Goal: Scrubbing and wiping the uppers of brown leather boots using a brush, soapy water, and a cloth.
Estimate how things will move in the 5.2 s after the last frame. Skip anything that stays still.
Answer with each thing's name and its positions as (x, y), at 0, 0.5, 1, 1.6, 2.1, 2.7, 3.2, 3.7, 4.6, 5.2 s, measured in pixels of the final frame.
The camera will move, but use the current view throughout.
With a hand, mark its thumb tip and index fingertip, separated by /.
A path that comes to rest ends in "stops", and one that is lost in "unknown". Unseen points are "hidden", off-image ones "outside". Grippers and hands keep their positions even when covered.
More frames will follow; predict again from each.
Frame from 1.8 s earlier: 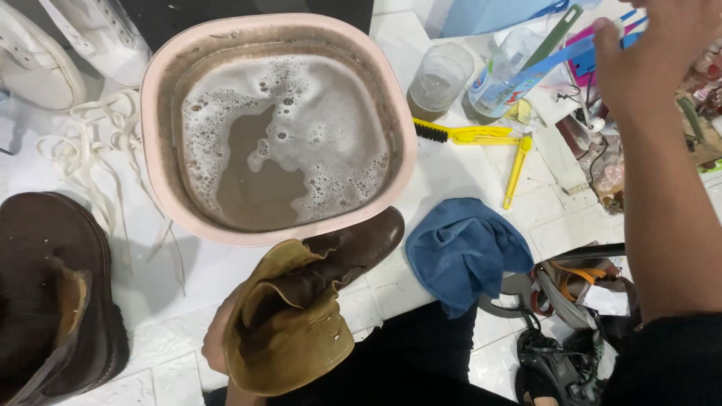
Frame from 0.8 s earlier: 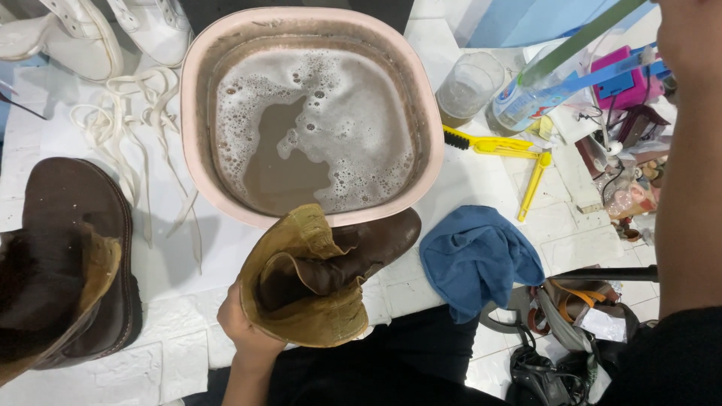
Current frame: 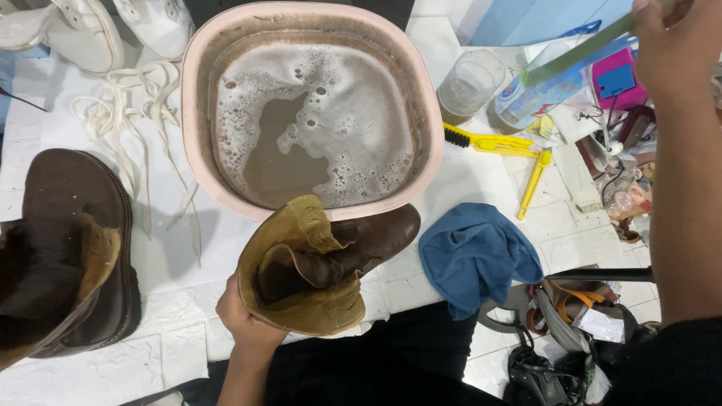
brown leather boot: (320, 262) (321, 259) (320, 250) (303, 268) (296, 280) (306, 275) (303, 271) (300, 282) (301, 278) (310, 284)
green scrub brush: (587, 50) (604, 53) (572, 109) (527, 185) (364, 265) (358, 306) (358, 329) (378, 311) (383, 303) (425, 273)
left hand: (278, 277)/(264, 269) (300, 284)/(262, 260) (298, 292)/(251, 244) (257, 250)/(264, 229) (228, 266)/(272, 231) (237, 263)/(263, 240) (224, 295)/(241, 254) (236, 305)/(244, 257) (237, 304)/(242, 256) (262, 311)/(256, 264)
right hand: outside (694, 2)/(674, 25) unknown

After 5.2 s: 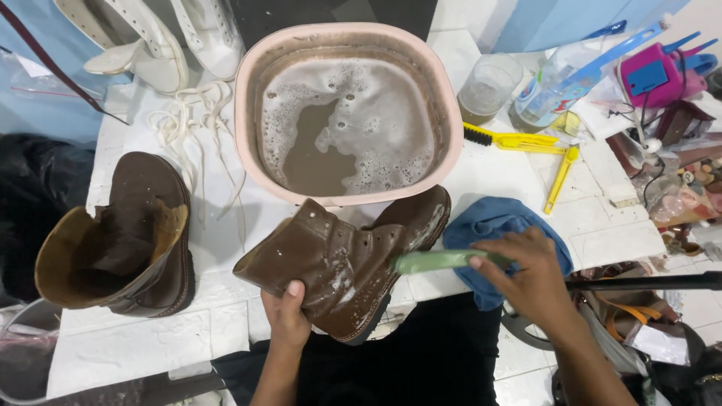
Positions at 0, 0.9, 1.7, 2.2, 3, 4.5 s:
brown leather boot: (341, 264) (341, 261) (348, 264) (349, 258) (352, 266) (357, 266)
green scrub brush: (449, 261) (438, 255) (412, 272) (396, 302) (386, 302) (407, 316)
left hand: (299, 284)/(294, 246) (300, 281)/(299, 247) (312, 295)/(317, 260) (300, 291)/(313, 238) (282, 262)/(276, 260) (272, 261)/(265, 253)
right hand: (483, 250)/(478, 237) (450, 277)/(448, 264) (437, 285)/(432, 277) (412, 297)/(413, 282) (409, 304)/(416, 293) (429, 314)/(436, 309)

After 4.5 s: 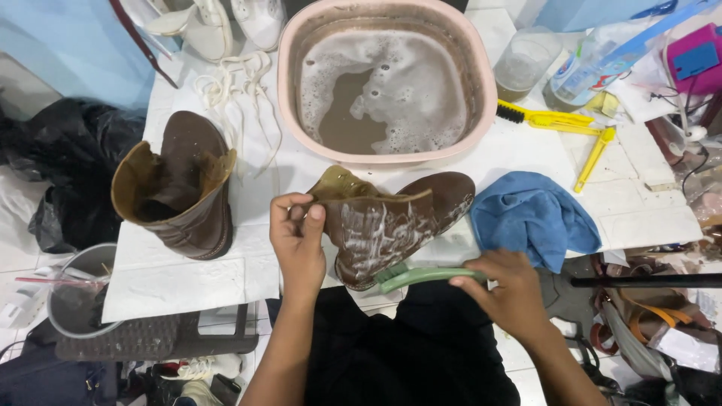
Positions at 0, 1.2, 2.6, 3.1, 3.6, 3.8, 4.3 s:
brown leather boot: (386, 226) (390, 220) (394, 212) stops
green scrub brush: (432, 274) (477, 220) (482, 229) (486, 226) stops
left hand: (310, 207)/(303, 201) (327, 219)/(319, 200) outside outside outside outside outside
right hand: (454, 273)/(461, 268) (505, 226)/(504, 223) (502, 237)/(499, 245) (505, 235)/(504, 246) (501, 238)/(502, 247) (499, 237)/(502, 247) (502, 232)/(503, 243)

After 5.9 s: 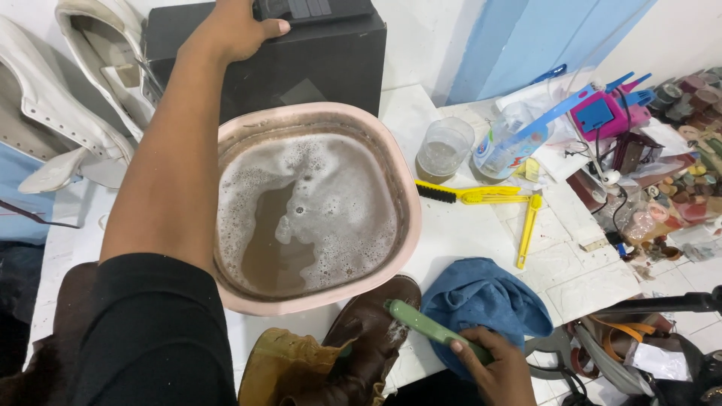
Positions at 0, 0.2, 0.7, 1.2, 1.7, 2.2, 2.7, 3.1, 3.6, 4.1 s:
brown leather boot: (336, 352) (336, 352) (336, 352) (336, 352) (336, 352) (360, 365) (351, 391) (353, 386) (352, 372) (339, 370)
green scrub brush: (434, 329) (429, 320) (439, 305) (449, 305) (450, 319) (429, 340) (439, 317) (426, 361) (430, 339) (447, 338)
right hand: (454, 339)/(454, 343) (452, 337)/(453, 336) (459, 323)/(460, 325) (473, 323)/(476, 316) (479, 325)/(480, 307) (455, 344)/(460, 336) (470, 327)/(475, 327) (455, 365)/(454, 359) (455, 345)/(466, 339) (472, 348)/(478, 342)

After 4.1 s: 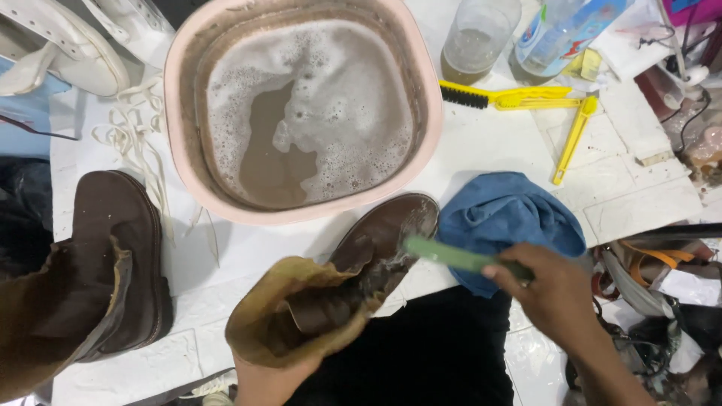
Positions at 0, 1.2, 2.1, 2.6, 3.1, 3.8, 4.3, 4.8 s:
brown leather boot: (333, 288) (270, 301) (278, 312) (305, 309) (306, 306) (325, 316) (323, 308) (309, 301)
green scrub brush: (463, 259) (403, 260) (359, 277) (649, 71) (635, 47) (613, 10) stops
blue cloth: (510, 220) (510, 220) (510, 220) (510, 220) (510, 220) (443, 204) (476, 249) (448, 231)
left hand: (366, 309)/(333, 284) (173, 307)/(220, 243) (180, 311)/(231, 248) (253, 333)/(276, 265) (276, 348)/(288, 279) (297, 347)/(302, 290) (288, 325)/(297, 283) (265, 300)/(267, 262)
right hand: (489, 271)/(496, 265) (411, 299)/(418, 288) (372, 319)/(383, 306) (688, 122)/(698, 124) unknown

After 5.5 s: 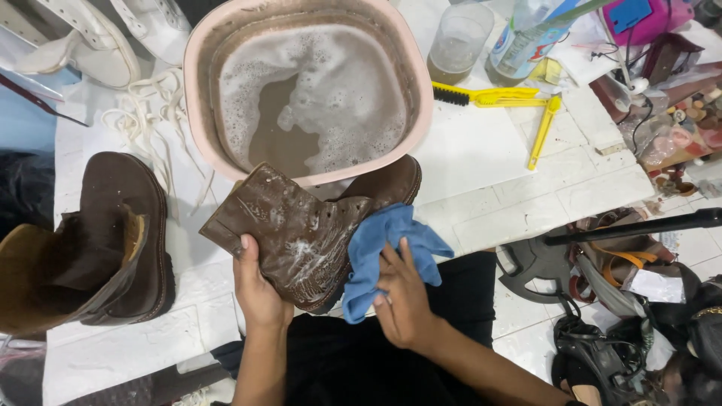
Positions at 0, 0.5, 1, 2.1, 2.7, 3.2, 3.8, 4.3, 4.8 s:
blue cloth: (389, 250) (453, 239) (531, 211) (427, 215) (363, 270) (363, 265) (366, 254) (346, 277) (350, 276)
left hand: (244, 233)/(256, 210) (244, 231)/(256, 207) (244, 233)/(256, 207) (240, 228)/(254, 204) (237, 232)/(252, 207) (234, 235)/(253, 207) (232, 232)/(254, 204) (236, 245)/(268, 211) (247, 248)/(279, 218)
right hand: (379, 287)/(373, 275) (451, 237)/(446, 239) (545, 198)/(530, 199) (382, 241)/(388, 247) (375, 294)/(363, 285) (317, 314)/(325, 300) (347, 292)/(348, 270) (306, 370)/(314, 284) (299, 373)/(326, 287)

